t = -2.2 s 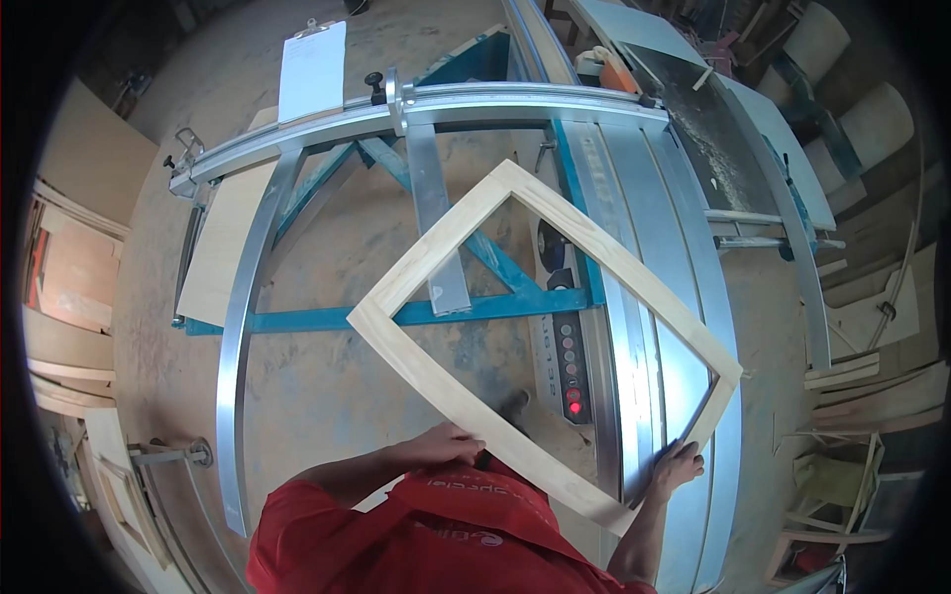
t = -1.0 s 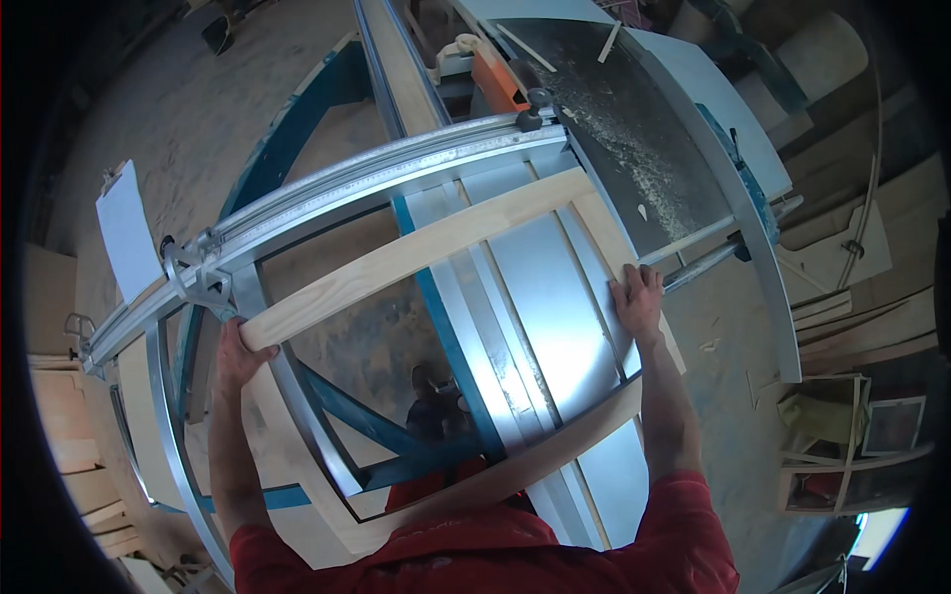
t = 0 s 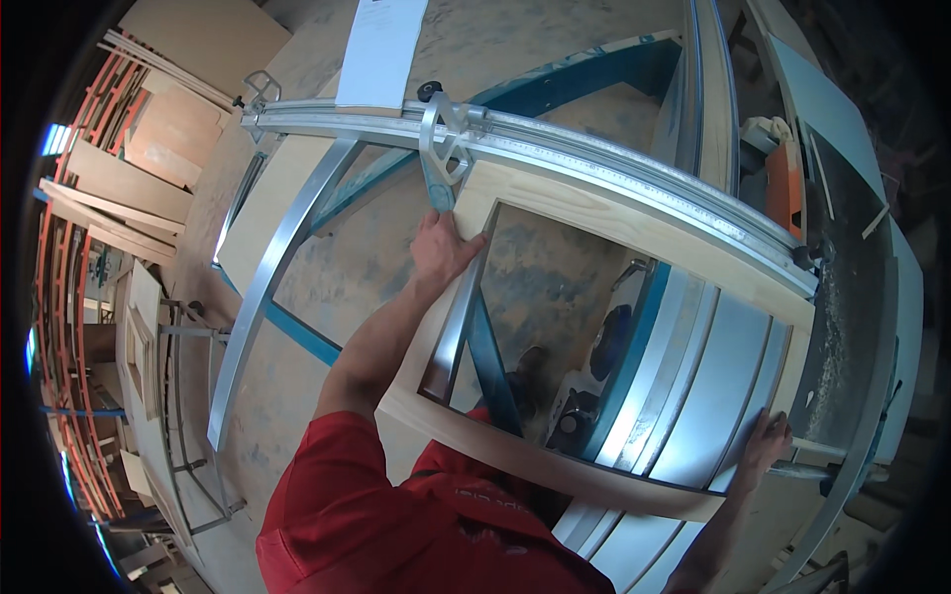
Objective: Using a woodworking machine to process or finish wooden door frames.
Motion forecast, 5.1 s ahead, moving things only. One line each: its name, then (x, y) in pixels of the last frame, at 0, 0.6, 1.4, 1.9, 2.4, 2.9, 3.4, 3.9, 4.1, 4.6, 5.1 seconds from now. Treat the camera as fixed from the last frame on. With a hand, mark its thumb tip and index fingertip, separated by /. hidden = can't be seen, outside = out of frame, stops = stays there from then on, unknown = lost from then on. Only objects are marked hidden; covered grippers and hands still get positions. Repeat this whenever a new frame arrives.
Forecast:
rectangular wooden door frame: (602, 339) (605, 341) (721, 358) (760, 369) (777, 391) (780, 378) (788, 350) (792, 319) (789, 316) (783, 293) (781, 226)
metal sliding saw table with crosscut fence: (684, 408) (684, 408) (684, 408) (684, 408) (684, 408) (668, 399) (673, 380) (675, 384) (676, 389) (681, 384) (691, 355)
left hand: (482, 238)/(453, 226) (482, 235)/(454, 225) (688, 264)/(709, 215) (756, 276)/(789, 214) (769, 283)/(801, 227) (772, 267)/(801, 213) (773, 244)/(798, 191) (774, 228)/(793, 168) (773, 225)/(792, 164) (769, 208)/(784, 149) (765, 161)/(773, 106)
right hand: (766, 414)/(781, 417) (770, 410)/(775, 423) (734, 460)/(749, 455) (744, 469)/(756, 467) (759, 474)/(770, 470) (774, 460)/(781, 458) (781, 435)/(789, 434) (780, 414)/(789, 412) (777, 410)/(787, 408) (778, 394)/(786, 394) (793, 338)/(801, 339)

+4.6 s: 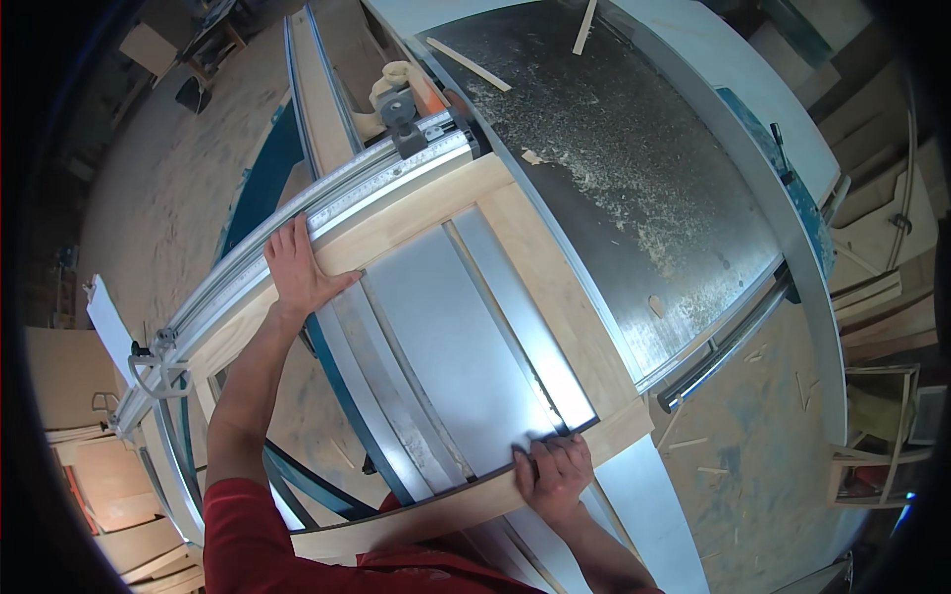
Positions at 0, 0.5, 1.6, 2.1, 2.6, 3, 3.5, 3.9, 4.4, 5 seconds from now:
rectangular wooden door frame: (409, 371) (346, 310) (266, 210) (270, 216) (284, 216) (296, 215) (315, 216) (311, 214) (315, 222) (293, 263)
metal sliding saw table with crosscut fence: (505, 431) (477, 403) (392, 327) (400, 325) (411, 321) (421, 321) (427, 321) (423, 319) (429, 326) (439, 380)
left hand: (356, 275)/(301, 214) (326, 226)/(281, 170) (279, 149)/(254, 109) (283, 150)/(257, 111) (289, 148)/(263, 108) (295, 144)/(270, 105) (302, 141)/(277, 103) (300, 139)/(274, 102) (302, 142)/(275, 104) (265, 175)/(247, 134)
right hand: (521, 451)/(533, 445) (470, 398)/(480, 392) (353, 263)/(358, 253) (359, 272)/(366, 261) (372, 270)/(381, 259) (385, 269)/(393, 256) (400, 269)/(410, 257) (394, 265)/(403, 254) (402, 274)/(412, 263) (395, 312)/(407, 302)

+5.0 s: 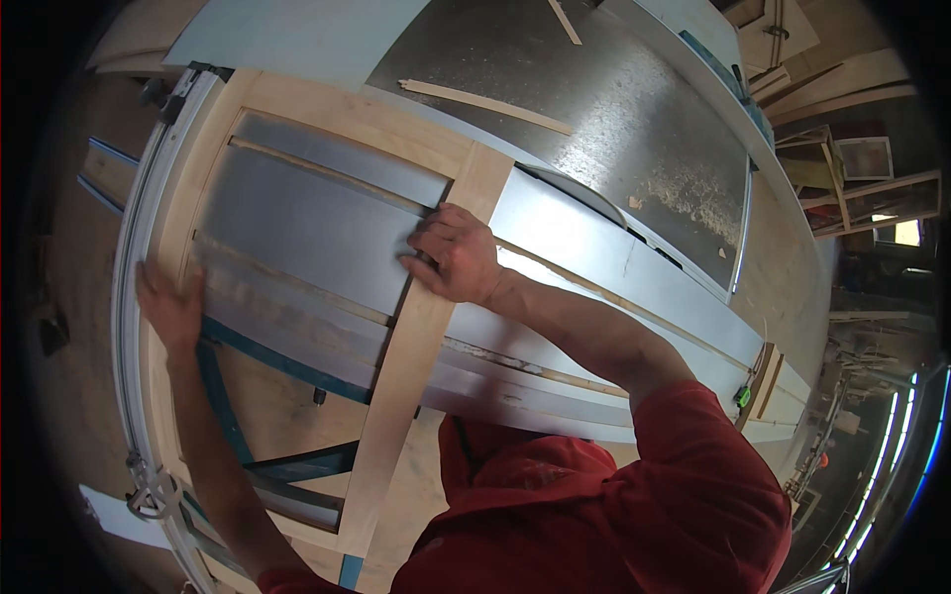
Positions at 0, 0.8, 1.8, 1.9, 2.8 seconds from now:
rectangular wooden door frame: (290, 304) outside outside outside outside
metal sliding saw table with crosscut fence: (453, 297) (715, 516) (715, 547) (723, 540) (730, 539)
left hand: (191, 268)/(148, 252) outside outside outside outside
right hand: (410, 262)/(415, 247) (660, 567)/(679, 541) (663, 577)/(677, 574) (673, 571)/(687, 567) (690, 567)/(702, 562)

